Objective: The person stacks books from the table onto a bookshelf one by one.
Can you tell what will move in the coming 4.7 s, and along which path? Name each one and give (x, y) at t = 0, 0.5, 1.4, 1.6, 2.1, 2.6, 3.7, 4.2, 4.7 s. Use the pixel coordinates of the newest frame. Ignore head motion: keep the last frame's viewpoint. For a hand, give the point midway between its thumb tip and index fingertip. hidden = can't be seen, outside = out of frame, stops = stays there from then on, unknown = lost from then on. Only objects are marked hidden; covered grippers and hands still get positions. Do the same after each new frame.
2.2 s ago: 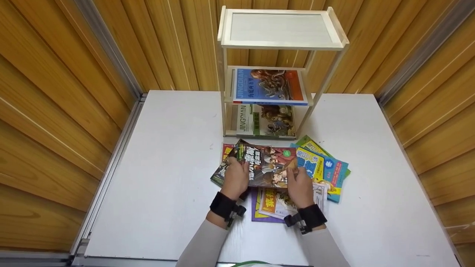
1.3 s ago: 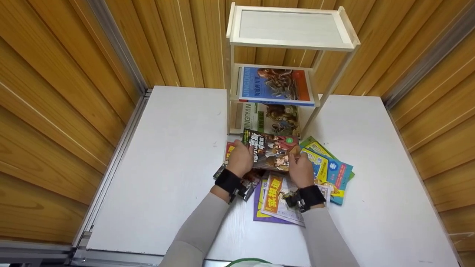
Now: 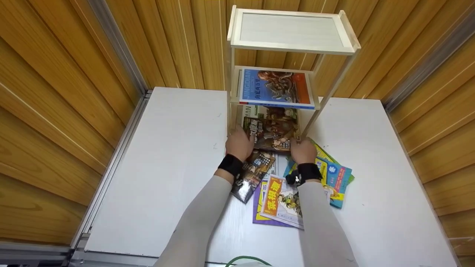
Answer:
dark brown illustrated book with green badge: (271, 134) (270, 133) (271, 127) (271, 124) stops
left hand: (249, 132) (256, 149) (261, 151) (263, 147) (263, 144) (263, 147) (261, 173) (259, 172) (269, 180)
right hand: (300, 143) (287, 155) (280, 152) (281, 148) (281, 142) (280, 144) (287, 169) (290, 170) (307, 180)

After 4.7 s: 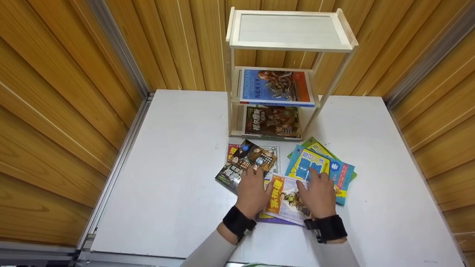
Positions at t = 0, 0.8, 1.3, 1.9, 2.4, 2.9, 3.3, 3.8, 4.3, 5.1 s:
white book with orange title panel: (295, 201) (299, 202) (299, 202) (300, 201) (297, 195) (292, 191) (287, 184) (279, 147) (278, 117) (275, 99)
left hand: (271, 178) (274, 191) (278, 194) (279, 194) (275, 185) (267, 183) (261, 178) (252, 144) (250, 114) (249, 96)
right hand: (308, 177) (332, 205) (329, 206) (329, 205) (331, 198) (324, 193) (319, 184) (313, 148) (315, 117) (312, 101)

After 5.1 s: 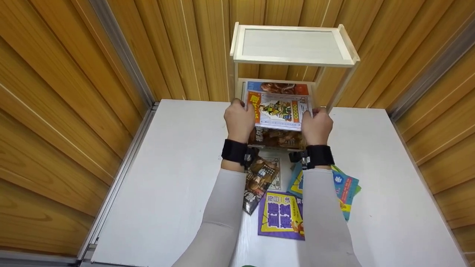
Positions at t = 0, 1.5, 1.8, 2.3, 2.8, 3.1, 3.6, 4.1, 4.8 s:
white book with orange title panel: (278, 111) (278, 111) (277, 112) (280, 105) (279, 99) stops
left hand: (252, 108) (257, 130) (267, 134) (273, 128) (273, 121) (271, 126) (273, 146) (270, 171) (267, 176)
right hand: (314, 113) (291, 134) (287, 137) (291, 129) (289, 124) (291, 128) (292, 145) (296, 171) (291, 178)

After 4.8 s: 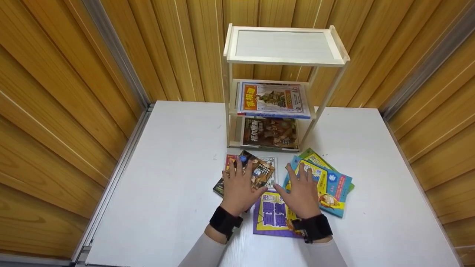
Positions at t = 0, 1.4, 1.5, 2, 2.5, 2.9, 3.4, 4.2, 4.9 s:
blue and yellow workbook: (321, 185) (318, 184) (318, 184) (318, 184) (318, 183) (319, 181) (319, 176) (272, 175) (270, 179)
left hand: (262, 176) (287, 174) (290, 177) (295, 181) (295, 177) (297, 174) (294, 167) (249, 173) (247, 177)
right hand: (286, 177) (344, 198) (343, 200) (343, 201) (343, 200) (344, 200) (344, 191) (304, 182) (300, 183)

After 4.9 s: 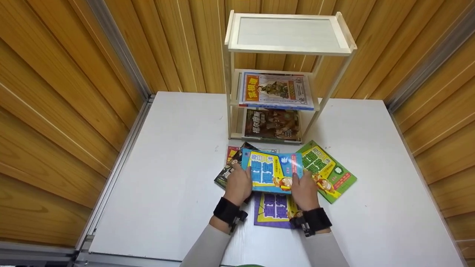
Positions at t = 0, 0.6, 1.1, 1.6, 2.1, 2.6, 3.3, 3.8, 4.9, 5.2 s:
blue and yellow workbook: (272, 171) (271, 147) (271, 137) (272, 135) (272, 135) (271, 135) (272, 135) (270, 126) stops
left hand: (249, 169) (249, 145) (250, 134) (249, 133) (247, 134) (244, 145) (264, 162) (265, 150) stops
right hand: (302, 175) (300, 149) (300, 140) (301, 139) (302, 141) (309, 152) (283, 165) (281, 151) (283, 148) (281, 153)

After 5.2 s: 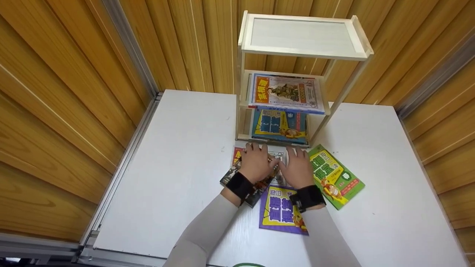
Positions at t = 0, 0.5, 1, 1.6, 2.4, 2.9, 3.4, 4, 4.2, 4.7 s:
black illustrated book with blue badge: (253, 178) (253, 178) (253, 178) (253, 178) (253, 178) (245, 176) (245, 174) (245, 174) (245, 173) (252, 163)
left hand: (274, 154) (260, 173) (255, 173) (266, 183) (252, 196) (245, 191) (240, 194) (240, 192) (239, 191) (236, 168)
right hand: (288, 156) (295, 170) (293, 175) (302, 180) (312, 188) (287, 163) (276, 160) (275, 163) (275, 160) (293, 162)

